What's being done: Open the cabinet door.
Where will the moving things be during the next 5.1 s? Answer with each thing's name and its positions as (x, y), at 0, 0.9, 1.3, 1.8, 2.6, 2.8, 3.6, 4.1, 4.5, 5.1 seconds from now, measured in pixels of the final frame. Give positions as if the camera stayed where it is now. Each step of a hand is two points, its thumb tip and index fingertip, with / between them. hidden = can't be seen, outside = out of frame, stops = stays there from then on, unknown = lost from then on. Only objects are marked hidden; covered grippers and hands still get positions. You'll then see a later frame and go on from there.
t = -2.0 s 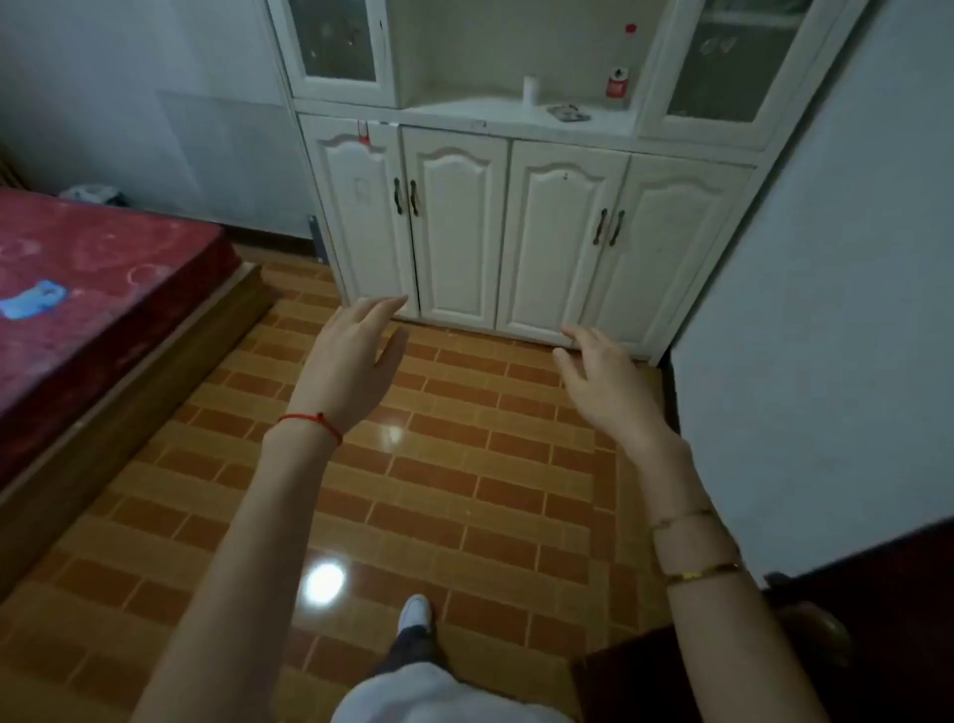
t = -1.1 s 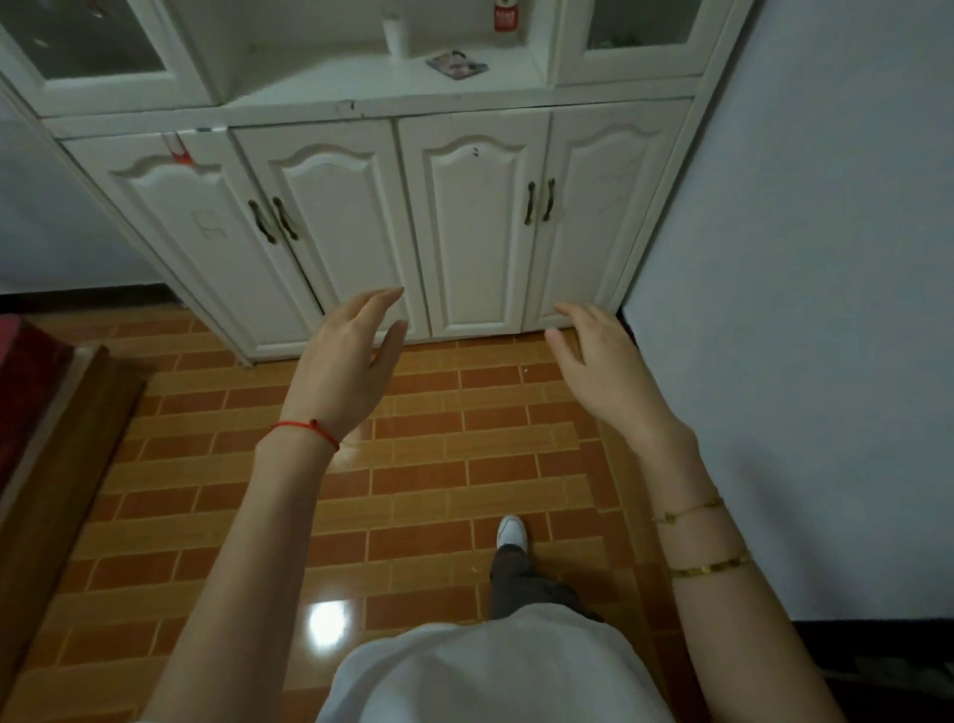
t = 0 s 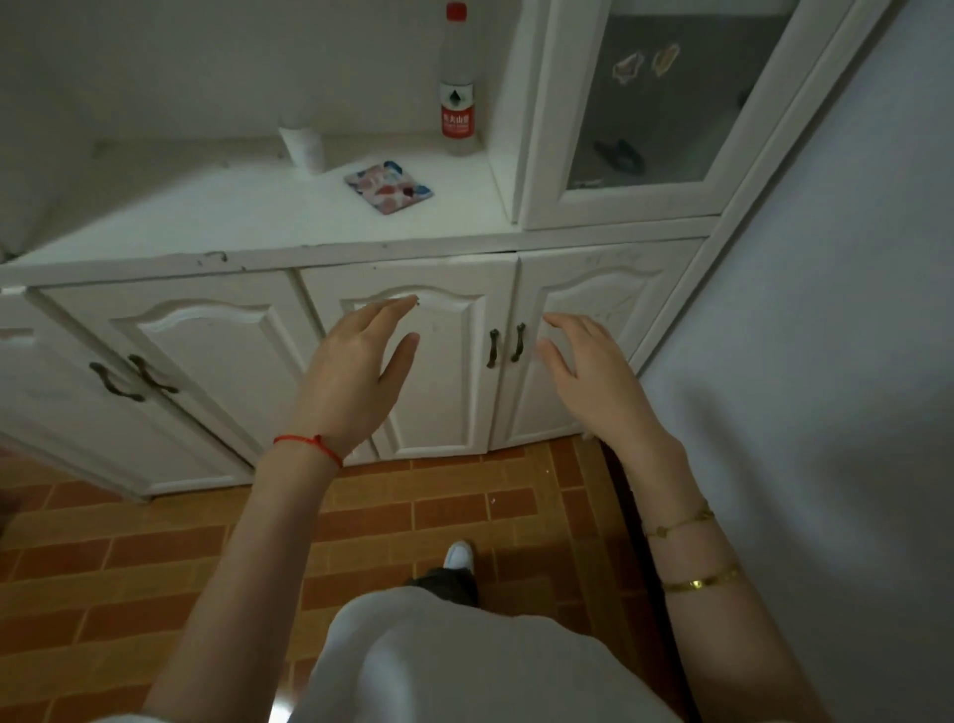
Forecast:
white glass-paneled cabinet door: (674, 101) (674, 101) (674, 101) (674, 101) outside outside outside outside outside outside
left hand: (412, 338)/(411, 301) (506, 136)/(505, 105) outside outside outside outside outside outside outside outside
right hand: (543, 339)/(547, 313) (602, 131)/(602, 112) outside outside outside outside outside unknown

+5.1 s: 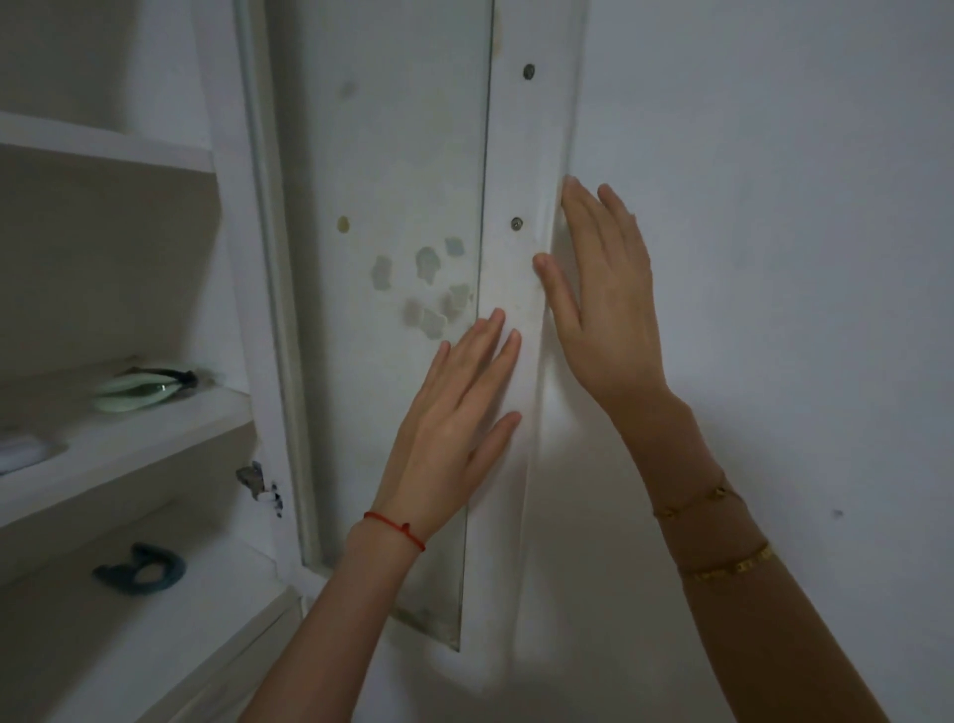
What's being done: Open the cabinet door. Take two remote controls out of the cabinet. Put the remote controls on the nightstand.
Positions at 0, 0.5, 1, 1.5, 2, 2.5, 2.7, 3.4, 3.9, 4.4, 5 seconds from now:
white glass-paneled cabinet door: (405, 276) (325, 367) (325, 367) (325, 367) (325, 367) (325, 367) (325, 367) (325, 367) (325, 367) (325, 367) hidden
white remote with small screen: (21, 450) (21, 450) (21, 450) (21, 450) (21, 450) outside outside (6, 433) (24, 582) outside hidden
left hand: (514, 406)/(508, 333) (404, 408)/(382, 336) (102, 504)/(45, 432) outside outside outside outside outside outside outside unknown
right hand: (551, 247)/(578, 190) (422, 297)/(436, 230) (195, 384)/(198, 337) (20, 416)/(45, 405) outside/(51, 447) outside/(51, 436) outside/(42, 435) (12, 447)/(23, 449) (40, 627)/(42, 593) outside unknown

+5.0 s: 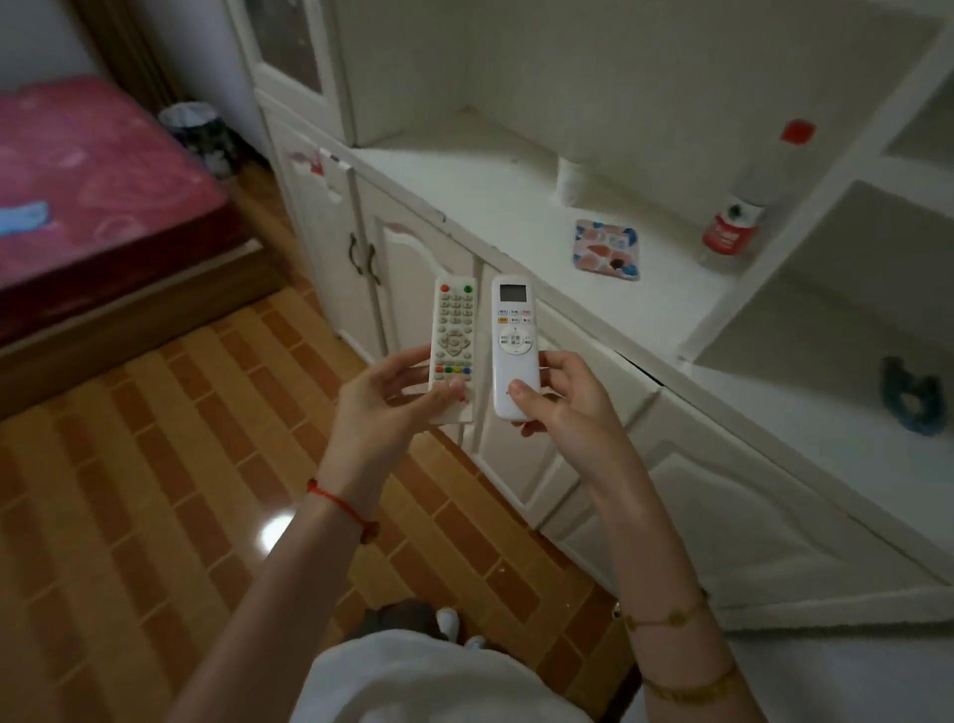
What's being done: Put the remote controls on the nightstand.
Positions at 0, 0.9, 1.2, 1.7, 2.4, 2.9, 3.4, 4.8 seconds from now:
cream TV remote with colored buttons: (453, 347) outside outside outside outside outside outside outside
white remote with small screen: (516, 346) outside outside outside outside outside outside outside
left hand: (462, 386)/(447, 348) outside outside outside outside outside outside outside
right hand: (513, 384)/(526, 355) outside outside outside outside outside outside outside

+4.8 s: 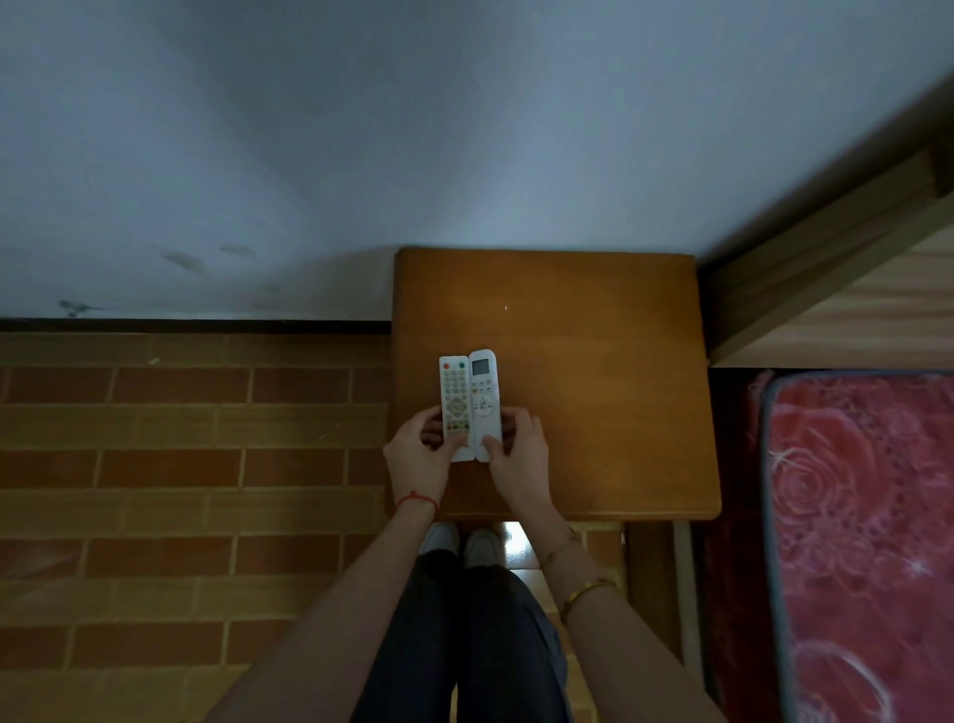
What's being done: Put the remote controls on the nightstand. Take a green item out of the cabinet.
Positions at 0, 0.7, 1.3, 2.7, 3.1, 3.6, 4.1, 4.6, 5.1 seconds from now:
left hand: (466, 436)/(446, 412) (453, 425)/(422, 380) (201, 718)/(158, 473) unknown
right hand: (491, 439)/(500, 416) (506, 424)/(528, 386) (550, 555)/(603, 370) unknown

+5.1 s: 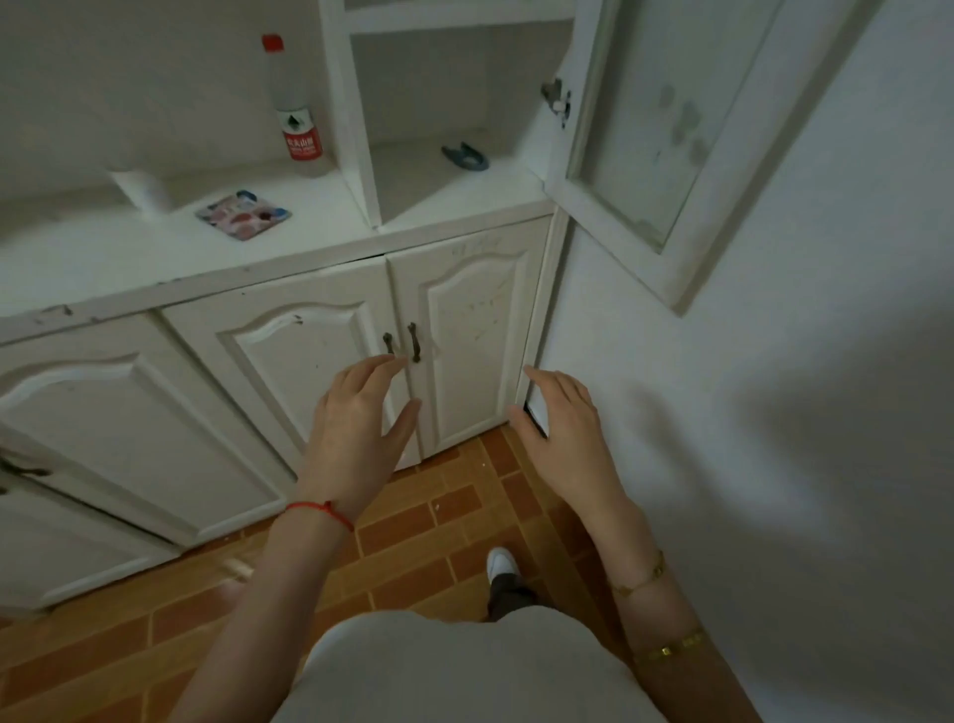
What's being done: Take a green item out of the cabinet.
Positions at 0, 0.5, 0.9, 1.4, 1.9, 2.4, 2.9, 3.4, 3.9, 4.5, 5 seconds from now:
mint green item with black band in clear wrapper: hidden outside outside outside outside outside outside (471, 53) (425, 188) (348, 281) (161, 507)
left hand: (413, 403)/(399, 363) (467, 274)/(449, 242) (472, 165)/(455, 133) outside outside outside outside (432, 58)/(420, 25) (390, 199)/(373, 183) (314, 304)/(288, 288) (132, 572)/(73, 577)
right hand: (516, 404)/(527, 365) (537, 263)/(542, 234) (526, 158)/(531, 131) outside outside outside outside (488, 66)/(491, 66) (448, 196)/(445, 190) (369, 285)/(364, 272) (200, 486)/(184, 470)

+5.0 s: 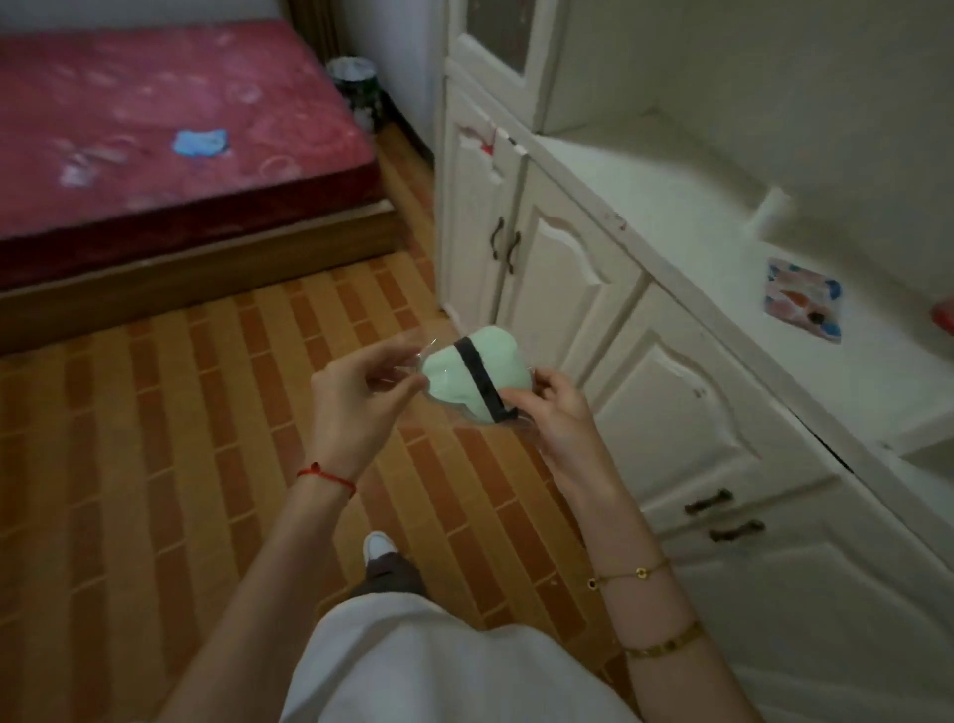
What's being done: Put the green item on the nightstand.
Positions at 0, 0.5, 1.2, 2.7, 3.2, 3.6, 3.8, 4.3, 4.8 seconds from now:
mint green item with black band in clear wrapper: (477, 376) (176, 283) outside outside outside outside outside outside outside
left hand: (426, 380)/(421, 347) (125, 303)/(104, 277) outside outside outside outside outside outside outside
right hand: (499, 394)/(514, 375) (211, 291)/(226, 275) outside outside outside outside outside outside outside

